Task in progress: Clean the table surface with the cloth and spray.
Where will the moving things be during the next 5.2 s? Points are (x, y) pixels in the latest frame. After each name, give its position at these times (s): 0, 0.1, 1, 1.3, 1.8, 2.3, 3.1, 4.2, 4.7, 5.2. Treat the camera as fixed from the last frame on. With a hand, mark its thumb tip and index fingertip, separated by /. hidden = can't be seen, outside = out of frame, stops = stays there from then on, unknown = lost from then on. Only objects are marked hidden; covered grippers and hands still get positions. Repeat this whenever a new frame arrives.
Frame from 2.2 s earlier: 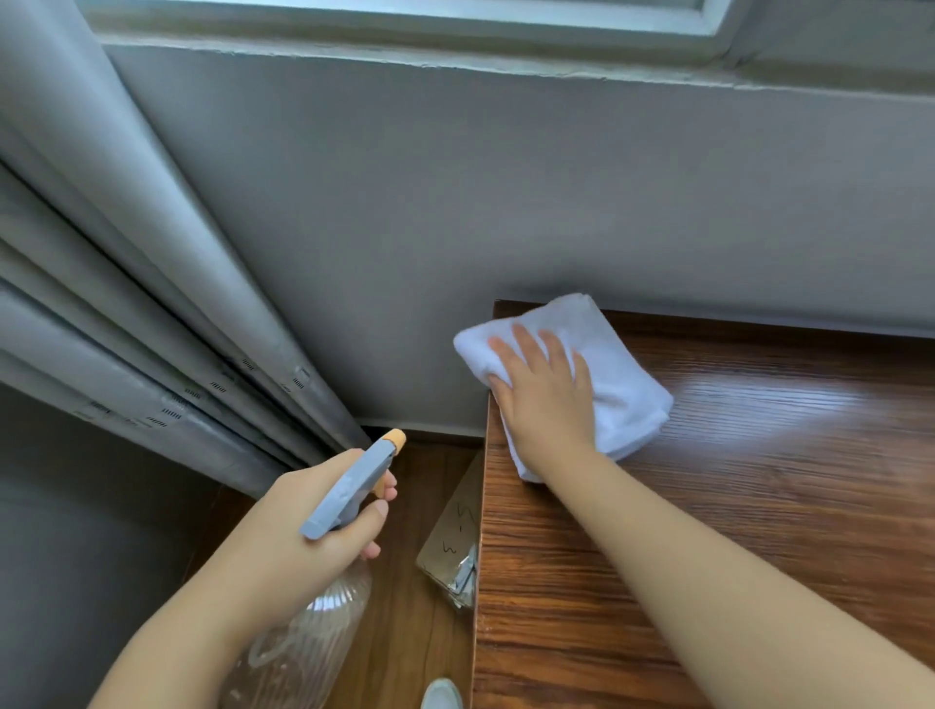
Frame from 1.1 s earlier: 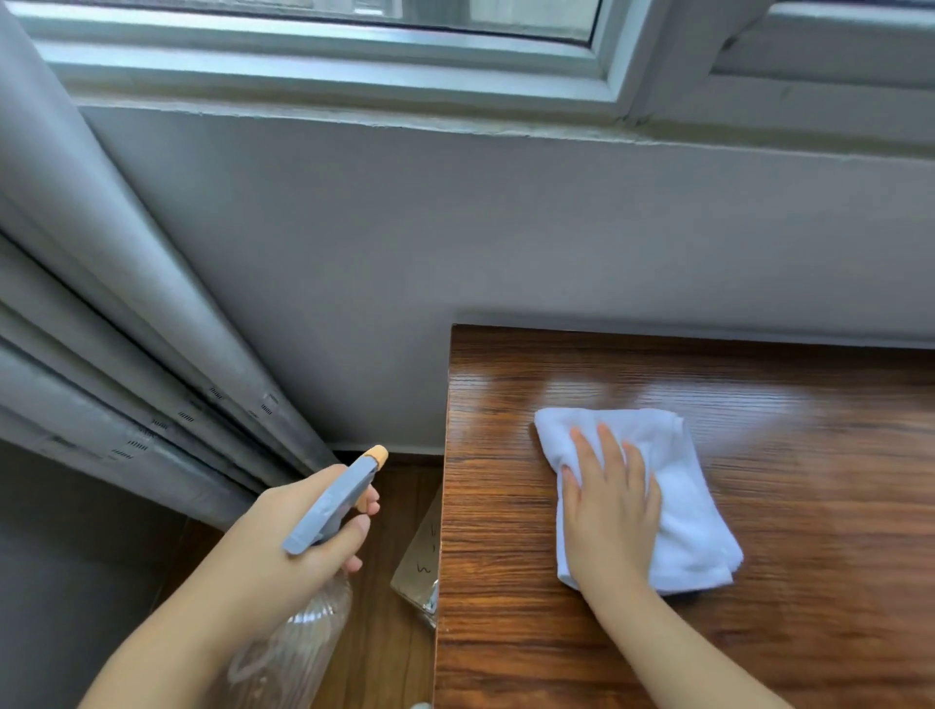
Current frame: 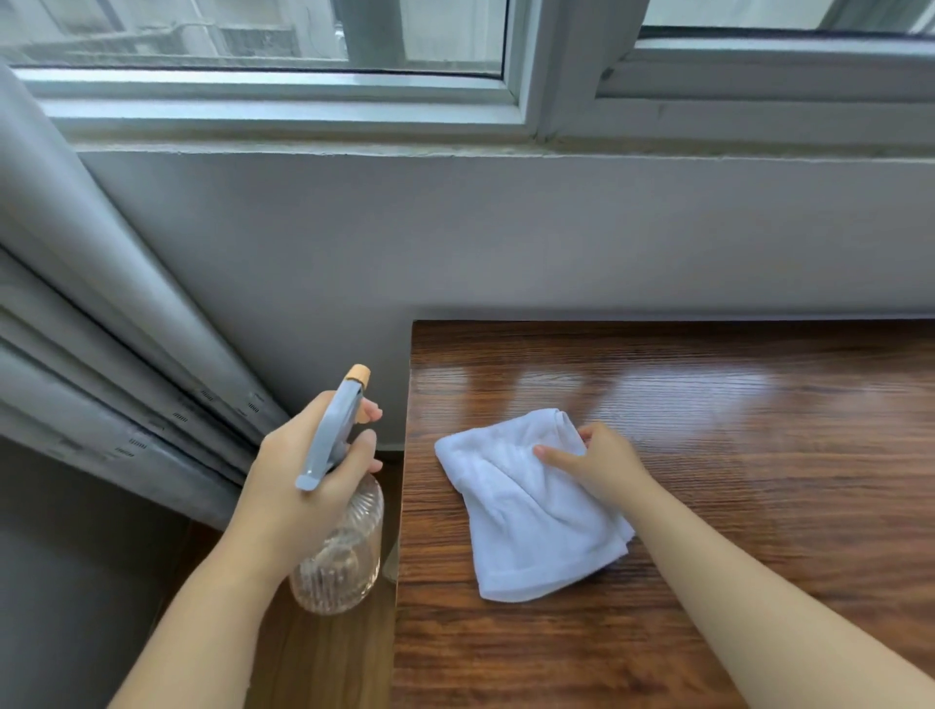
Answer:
white folded cloth: (529, 504) (529, 503) (568, 544) (849, 665) outside outside outside outside outside outside
clear spray bottle: (340, 512) (342, 512) (370, 530) (532, 520) outside outside outside outside outside outside
left hand: (369, 436)/(379, 415) (368, 436)/(378, 417) (396, 463)/(409, 449) (598, 465)/(667, 469) outside outside outside outside outside outside
right hand: (532, 446)/(565, 447) (528, 447)/(559, 463) (582, 490)/(578, 480) (907, 609)/(902, 573) outside outside outside outside outside outside

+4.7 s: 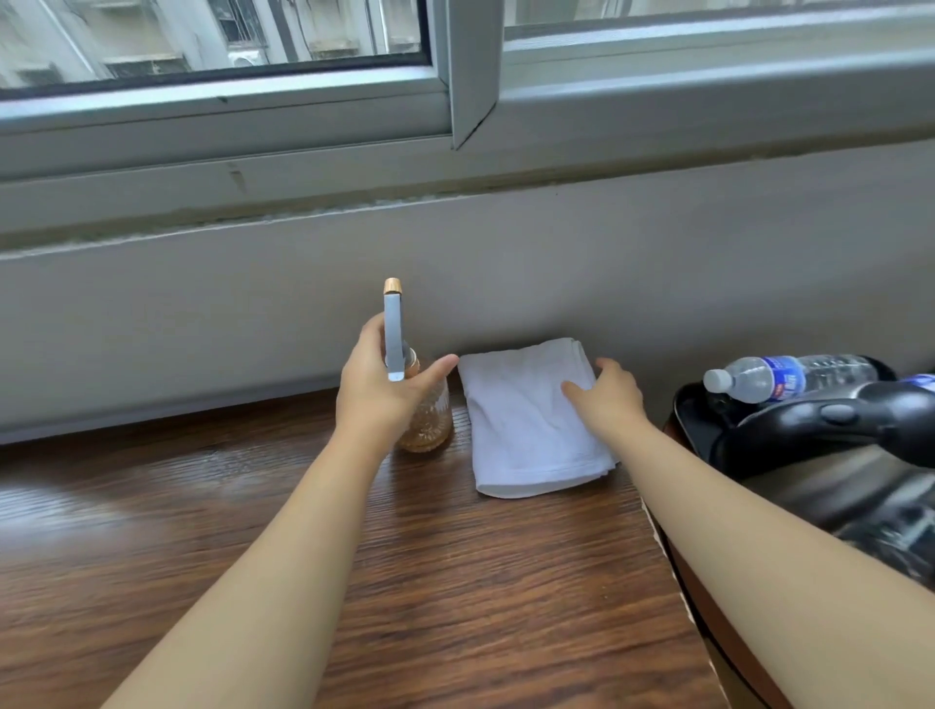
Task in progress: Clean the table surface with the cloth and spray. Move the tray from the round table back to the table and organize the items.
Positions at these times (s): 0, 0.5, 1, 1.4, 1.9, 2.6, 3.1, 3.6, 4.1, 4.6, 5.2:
black tray: (804, 468) (804, 468) (804, 468) (804, 468) (804, 468) (804, 468) (824, 482) (825, 479) (856, 469) outside outside
steel kettle with black handle: (855, 460) (855, 460) (855, 460) (855, 460) (855, 460) (855, 460) (852, 460) (857, 454) (919, 449) outside outside
water bottle with blue label: (792, 377) (792, 377) (792, 377) (792, 377) (792, 377) (792, 377) (770, 378) (782, 373) (808, 360) (855, 369) (761, 576)
beige-pink cup: hidden hidden (926, 473) (926, 473) (926, 473) (926, 473) (922, 472) (926, 471) outside outside outside
clear drinking glass: (892, 552) (892, 552) (892, 552) (892, 552) (892, 552) (892, 552) (894, 548) (898, 545) outside outside outside
left hand: (451, 353)/(403, 315) (402, 469)/(390, 433) outside outside (834, 665)/(831, 649) (715, 466)/(697, 461) (724, 471)/(744, 458) (746, 465)/(761, 459) (796, 459)/(898, 470) (913, 554)/outside outside
right hand: (566, 380)/(600, 360) (616, 466)/(623, 448) outside outside outside outside outside outside outside outside outside

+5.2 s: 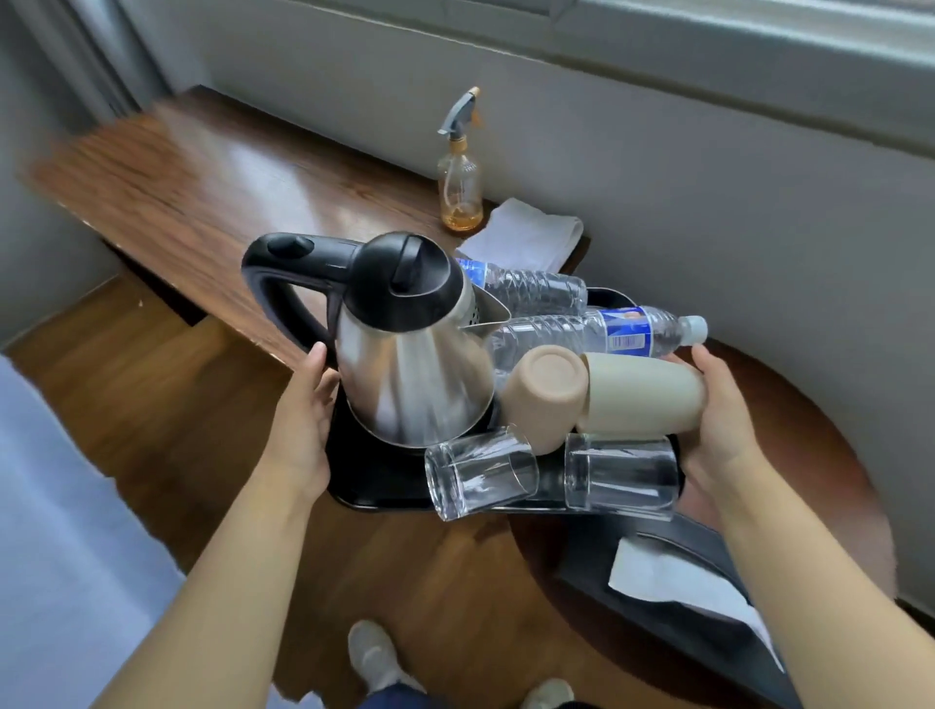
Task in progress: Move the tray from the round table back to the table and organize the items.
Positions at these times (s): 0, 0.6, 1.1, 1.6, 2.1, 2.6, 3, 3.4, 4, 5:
black tray: (500, 406) (209, 342) (111, 272) (138, 199) (172, 173) (204, 191) (214, 197) (216, 200) (223, 205) (223, 205)
steel kettle with black handle: (412, 339) (65, 281) outside (40, 149) (104, 104) (149, 126) (162, 137) (167, 142) (175, 152) (175, 152)
water bottle with blue label: (508, 288) (168, 227) (63, 174) (123, 118) (204, 110) (246, 141) (259, 153) (266, 160) (275, 165) (274, 167)
water bottle with blue label: (596, 335) (247, 253) (133, 183) (180, 136) (237, 150) (273, 184) (285, 196) (293, 201) (296, 205) (297, 209)
beige-pink cup: (544, 396) (190, 310) (91, 229) (126, 163) (163, 152) (201, 180) (214, 192) (220, 198) (226, 204) (226, 204)
pale green cup: (641, 395) (233, 284) (111, 189) (150, 132) (183, 146) (218, 180) (232, 191) (237, 196) stops
clear drinking glass: (482, 472) (153, 391) (73, 306) (93, 216) (109, 172) (147, 190) (161, 201) (165, 206) (176, 219) (176, 219)
clear drinking glass: (621, 474) (250, 359) (148, 258) (165, 191) (171, 193) (202, 224) (216, 234) (220, 239) stops
left hand: (329, 344)/(356, 346) outside outside outside/(4, 152) (86, 107)/(87, 101) (144, 130)/(144, 126) (159, 145)/(151, 141) (163, 152)/(170, 151) (137, 170)/(154, 175) (228, 137)/(249, 143)
right hand: (694, 345)/(644, 352) (351, 250)/(342, 271) (213, 174)/(226, 207) (242, 139)/(229, 153) (263, 159)/(262, 170) (284, 193)/(286, 197) (295, 201)/(306, 213) (295, 200)/(307, 213) (305, 223)/(315, 224) (322, 197)/(333, 214)

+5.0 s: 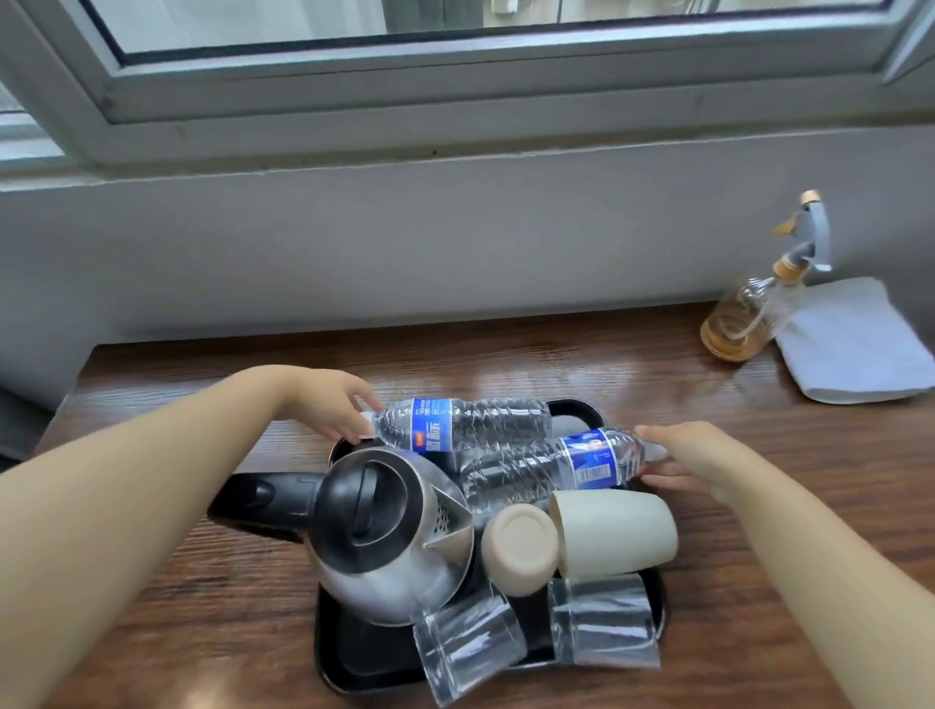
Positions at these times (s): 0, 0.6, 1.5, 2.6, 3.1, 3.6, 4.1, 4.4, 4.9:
water bottle with blue label: (460, 424) (461, 410) (465, 388) (507, 402) (516, 406) (509, 403) stops
water bottle with blue label: (562, 465) (562, 461) (550, 440) (582, 398) (585, 404) (576, 397) (576, 391) stops
left hand: (371, 428)/(379, 409) (381, 409)/(380, 389) (425, 342)/(423, 338) (516, 353)/(517, 327) (537, 387)/(515, 358) (485, 460)/(509, 405) (497, 445)/(517, 406) stops
right hand: (632, 433)/(639, 442) (634, 420)/(646, 432) (584, 364)/(610, 379) (577, 360)/(573, 314) (585, 368)/(585, 313) (569, 446)/(582, 379) (563, 436)/(577, 374) (570, 439)/(567, 371) (552, 432)/(581, 373)

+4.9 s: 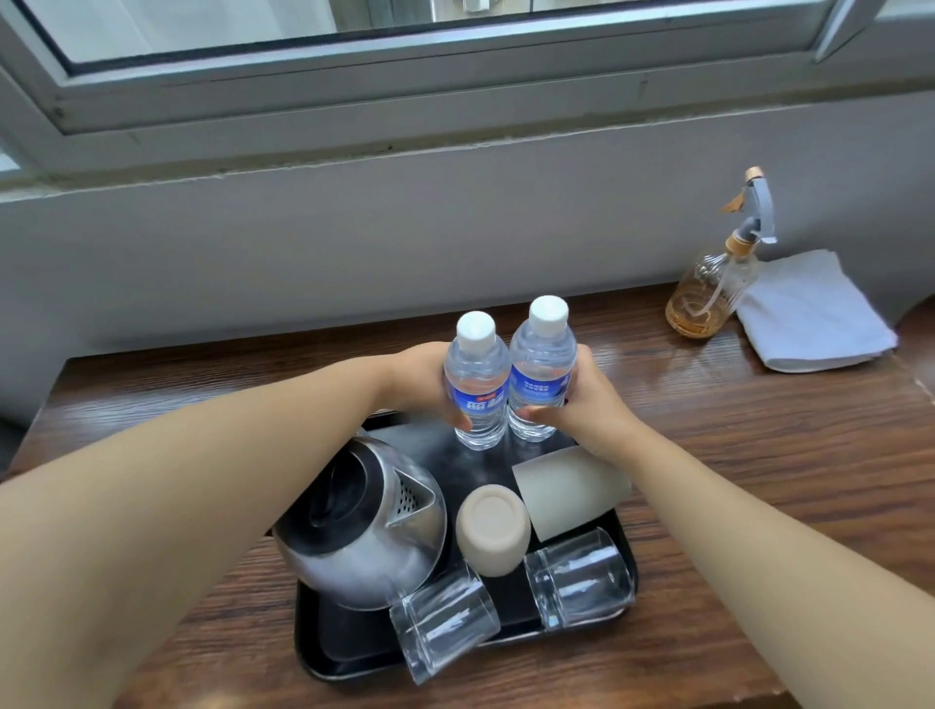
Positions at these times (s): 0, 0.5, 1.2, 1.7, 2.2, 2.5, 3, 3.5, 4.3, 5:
beige-pink cup: (492, 529) (492, 529) (492, 529) (492, 529) (492, 529) (492, 529) (492, 529) (499, 516) (511, 495) (498, 482)
pale green cup: (571, 488) (571, 488) (571, 488) (571, 488) (571, 488) (571, 488) (571, 488) (575, 489) (569, 476) (556, 474)
left hand: (466, 426)/(486, 387) (466, 426)/(485, 385) (468, 424)/(485, 382) (465, 427)/(487, 385) (465, 425)/(486, 383) (467, 428)/(484, 389) (432, 385)/(433, 364) (514, 539)/(523, 488) (512, 517)/(489, 451) (489, 495)/(473, 417)
right hand: (518, 413)/(544, 355) (529, 416)/(533, 352) (530, 421)/(540, 357) (538, 416)/(533, 351) (541, 416)/(534, 353) (545, 418)/(533, 351) (603, 412)/(594, 375) (585, 493)/(585, 429) (574, 497)/(560, 412) (565, 514)/(564, 411)

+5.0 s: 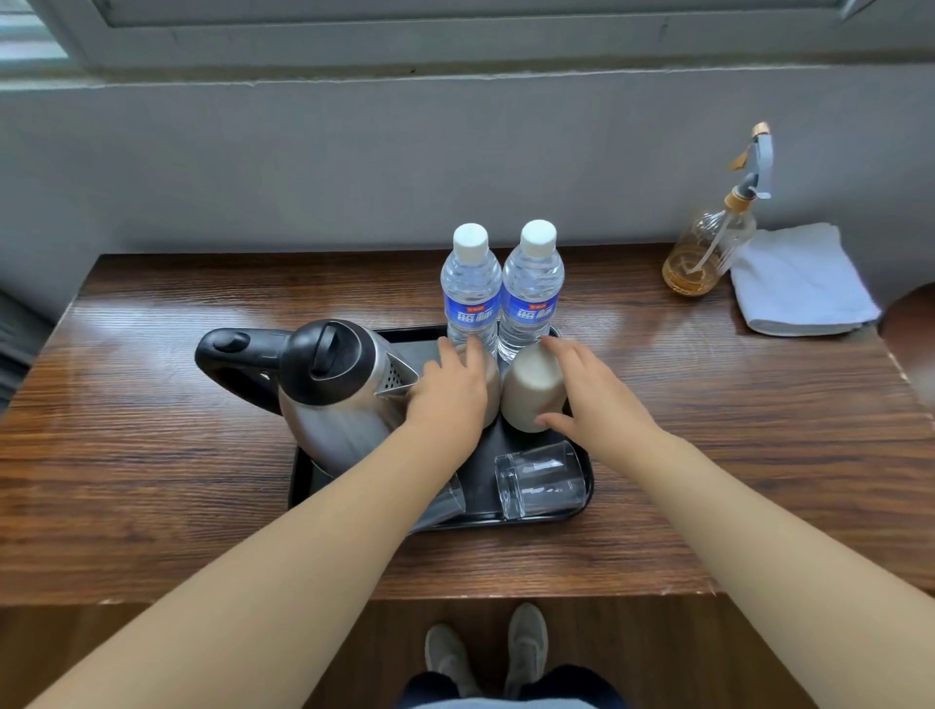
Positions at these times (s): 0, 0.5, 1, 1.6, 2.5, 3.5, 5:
clear drinking glass: (443, 503) (443, 503) (426, 495) (455, 479) (494, 450) (498, 437) (498, 437)
clear drinking glass: (541, 481) (541, 481) (519, 484) (545, 457) stops
left hand: (470, 400)/(464, 331) (446, 525)/(446, 477) (405, 559)/(395, 481) (456, 529)/(440, 452) (512, 467)/(502, 399) (205, 428)/(227, 415) (282, 443)/(297, 415)
right hand: (535, 422)/(546, 333) (514, 450)/(502, 413) (503, 518)/(482, 437) (531, 496)/(528, 413) (544, 474)/(557, 398) (416, 463)/(418, 409) (416, 362)/(389, 377)

